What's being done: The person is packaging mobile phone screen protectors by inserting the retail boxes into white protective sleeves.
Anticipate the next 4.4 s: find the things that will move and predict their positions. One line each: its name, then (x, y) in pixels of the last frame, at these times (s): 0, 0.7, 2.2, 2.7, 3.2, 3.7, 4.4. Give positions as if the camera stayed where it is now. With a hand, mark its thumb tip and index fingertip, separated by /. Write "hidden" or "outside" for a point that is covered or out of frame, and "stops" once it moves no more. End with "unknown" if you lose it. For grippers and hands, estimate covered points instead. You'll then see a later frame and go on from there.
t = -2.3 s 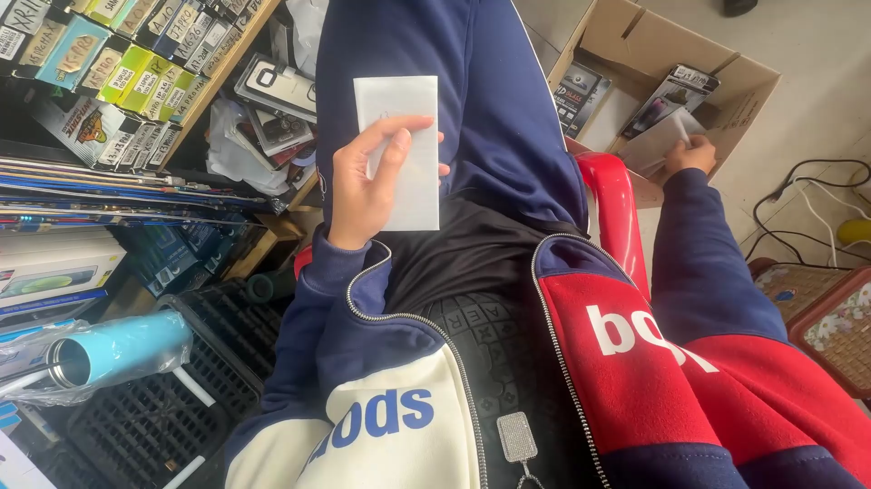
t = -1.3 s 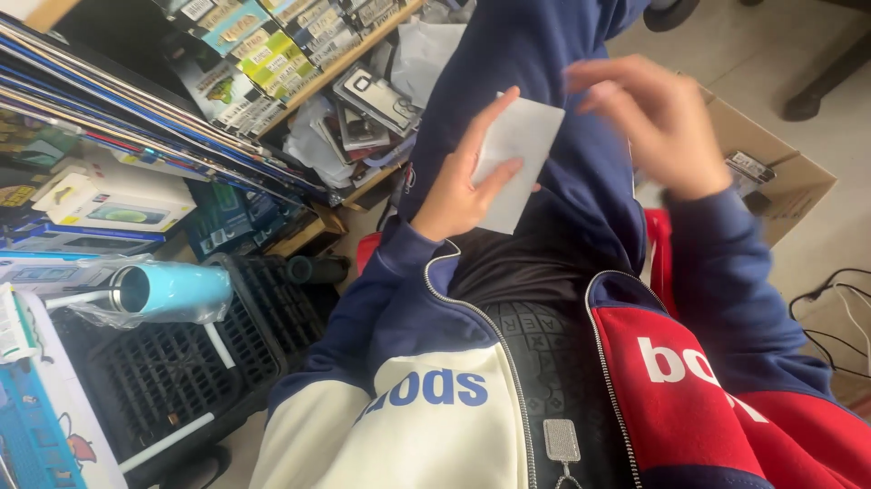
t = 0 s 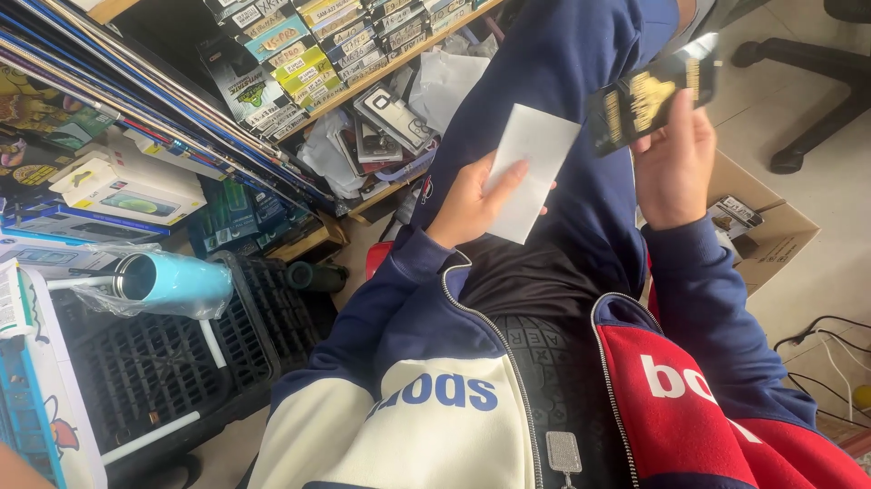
white protective sleeve: (528, 174) (523, 185) (518, 185) (515, 179) (509, 171) (520, 188) (524, 190)
black screen protector with gold print: (652, 95) (571, 124) (571, 123) (563, 110) (549, 101) (570, 125) (575, 132)
left hand: (526, 166)/(541, 164) (527, 175)/(534, 176) (523, 175)/(535, 170) (518, 169)/(521, 176) (515, 158)/(518, 172) (527, 179)/(535, 181) (530, 183)/(541, 178)
right hand: (683, 90)/(654, 101) (575, 150)/(552, 120) (588, 144)/(570, 111) (560, 167)/(529, 149) (550, 183)/(521, 161) (607, 123)/(635, 64) (602, 128)/(631, 68)

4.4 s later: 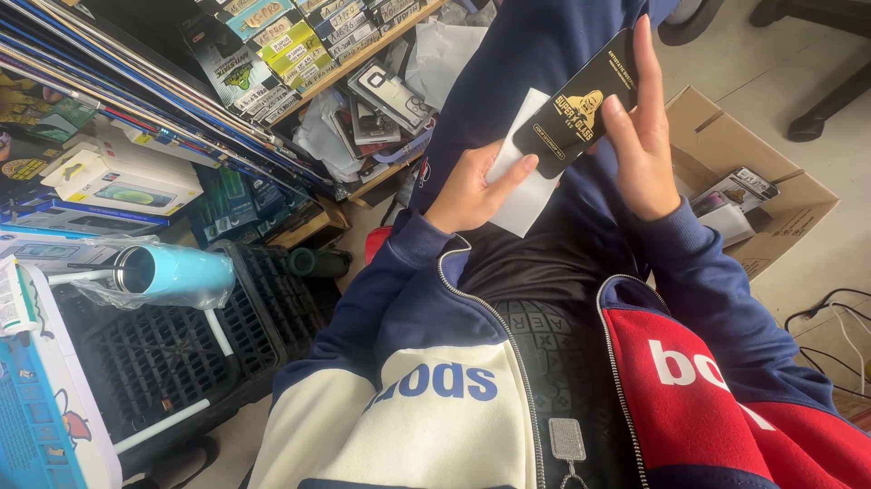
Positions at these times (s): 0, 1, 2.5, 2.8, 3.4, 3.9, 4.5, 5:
white protective sleeve: (527, 168) (520, 161) (510, 150) (522, 165) (527, 168) (523, 165) stops
black screen protector with gold print: (581, 103) (577, 88) (557, 74) (577, 95) (581, 103) (584, 99) (586, 100) (580, 94)
left hand: (533, 161)/(545, 154) (525, 154)/(518, 170) (523, 137)/(526, 151) (527, 154)/(540, 147) (532, 160)/(542, 158) (527, 157)/(524, 169) (531, 158)/(540, 160) (529, 155)/(521, 172)
right hand: (611, 97)/(643, 28) (547, 167)/(519, 141) (561, 152)/(535, 126) (605, 99)/(645, 28) (610, 95)/(648, 24) (552, 159)/(530, 120) (541, 178)/(513, 143) (553, 156)/(540, 108)

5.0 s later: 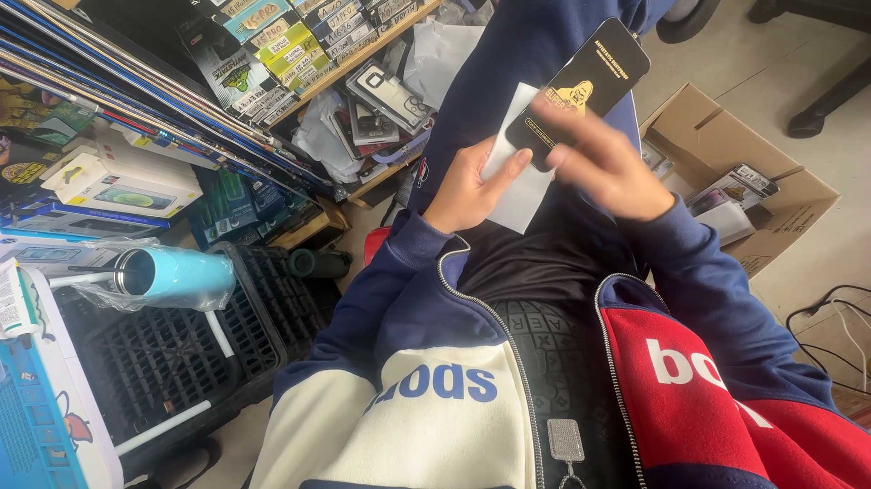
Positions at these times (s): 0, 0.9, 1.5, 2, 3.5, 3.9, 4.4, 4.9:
white protective sleeve: (519, 163) (517, 160) (510, 152) (514, 157) (524, 165) (524, 166) (534, 174) (541, 174)
black screen protector with gold print: (577, 94) (573, 91) (552, 74) (567, 83) (583, 97) (591, 99) (645, 64) (593, 106)
left hand: (526, 155)/(519, 172) (523, 154)/(529, 156) (511, 141)/(518, 149) (519, 148)/(531, 137) (528, 156)/(533, 162) (526, 152)/(526, 172) (535, 163)/(542, 160) (532, 161)/(541, 171)
right hand: (551, 156)/(538, 108) (559, 149)/(542, 112) (544, 170)/(518, 140) (589, 116)/(588, 60) (631, 79)/(703, 10) (605, 102)/(595, 107) (656, 77)/(643, 67) (601, 107)/(594, 95)

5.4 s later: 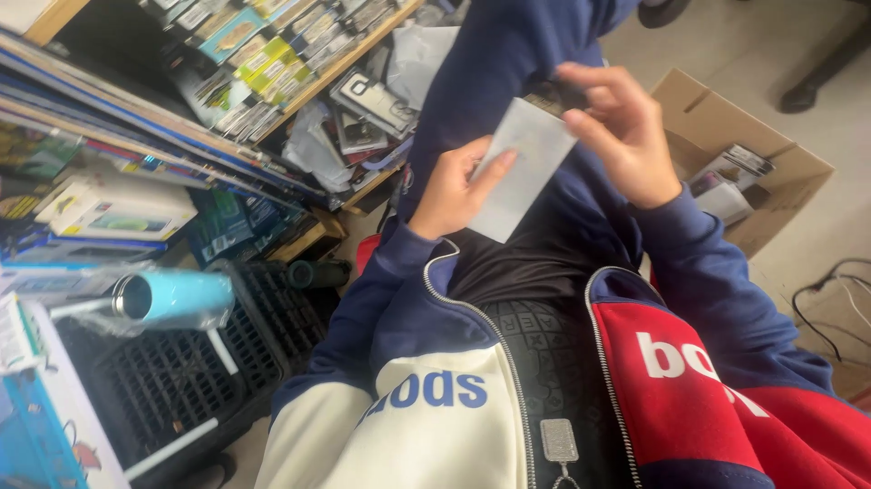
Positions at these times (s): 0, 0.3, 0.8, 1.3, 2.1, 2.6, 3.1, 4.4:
white protective sleeve: (523, 170) (510, 152) outside (627, 51) outside (631, 27) (603, 9) (395, 53)
stack of white sleeves: (724, 204) (724, 204) (703, 192) (704, 224) (725, 118) (644, 113) (609, 82) (410, 55)
silver antistatic glass retail box: (731, 171) (731, 171) (731, 171) (731, 171) (731, 171) (731, 171) (714, 188) (553, 111)
left hand: (510, 156)/(523, 154) (502, 137)/(515, 125) outside (566, 106)/(576, 51) outside/(659, 6) outside/(661, 52) outside (392, 17)/outside
right hand: (567, 113)/(566, 77) (577, 111)/(563, 68) (738, 155)/(754, 159) (711, 218)/(734, 209) (758, 74)/(752, 65) (764, 26)/(764, 30) (705, 176)/(775, 197) (523, 208)/(591, 66)

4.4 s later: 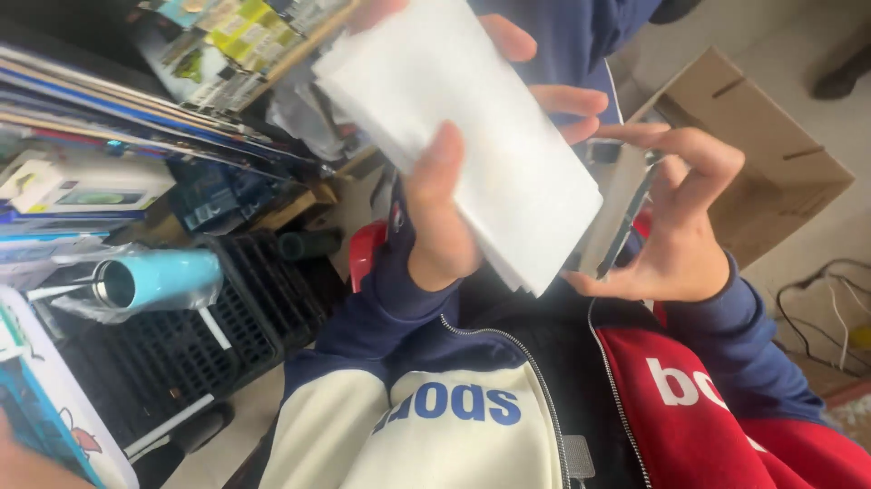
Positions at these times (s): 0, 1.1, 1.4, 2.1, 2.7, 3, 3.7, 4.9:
silver antistatic glass retail box: (615, 206) (553, 216) (540, 210) (539, 203) (528, 195) (527, 199) (521, 167) (290, 104)
left hand: (457, 127)/(509, 50) (556, 280)/(508, 152) (542, 242)/(508, 155) (544, 240)/(500, 151) (530, 228)/(489, 152) (520, 232)/(492, 153) (507, 204)/(503, 142) (270, 173)/(273, 141)
right hand: (557, 270)/(657, 140) (647, 295)/(635, 132) (614, 221)/(592, 149) (622, 229)/(606, 143) (588, 199)/(579, 181) (624, 190)/(622, 163) (565, 163)/(599, 86) (561, 165)/(552, 161)

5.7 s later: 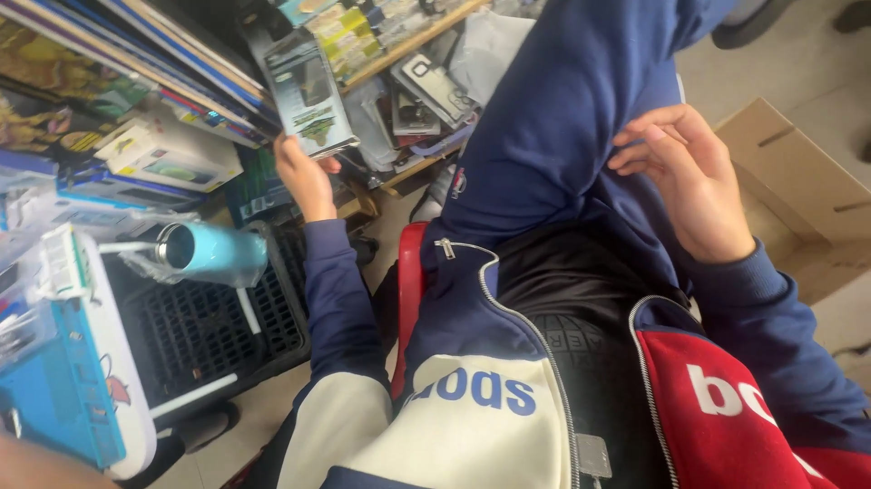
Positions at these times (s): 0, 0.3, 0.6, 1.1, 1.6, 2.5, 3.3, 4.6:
silver antistatic glass retail box: (308, 88) (291, 91) (277, 62) (250, 40) stops
black HD Glass retail box: hidden hidden hidden (687, 183) (687, 183) (713, 239) (705, 253) (523, 117)
left hand: (292, 144)/(306, 131) (278, 141)/(295, 132) (264, 107)/(278, 98) (280, 80)/(286, 93) (311, 96)/(329, 117) (388, 97)/(395, 112) (407, 87)/(416, 103) (439, 115)/(440, 73)
right hand: (649, 132)/(636, 132) (645, 128)/(632, 132) (671, 119)/(662, 122) (776, 179)/(772, 183) (659, 214)/(653, 201) (678, 242)/(675, 241) (725, 261)/(729, 275) (620, 100)/(599, 96)

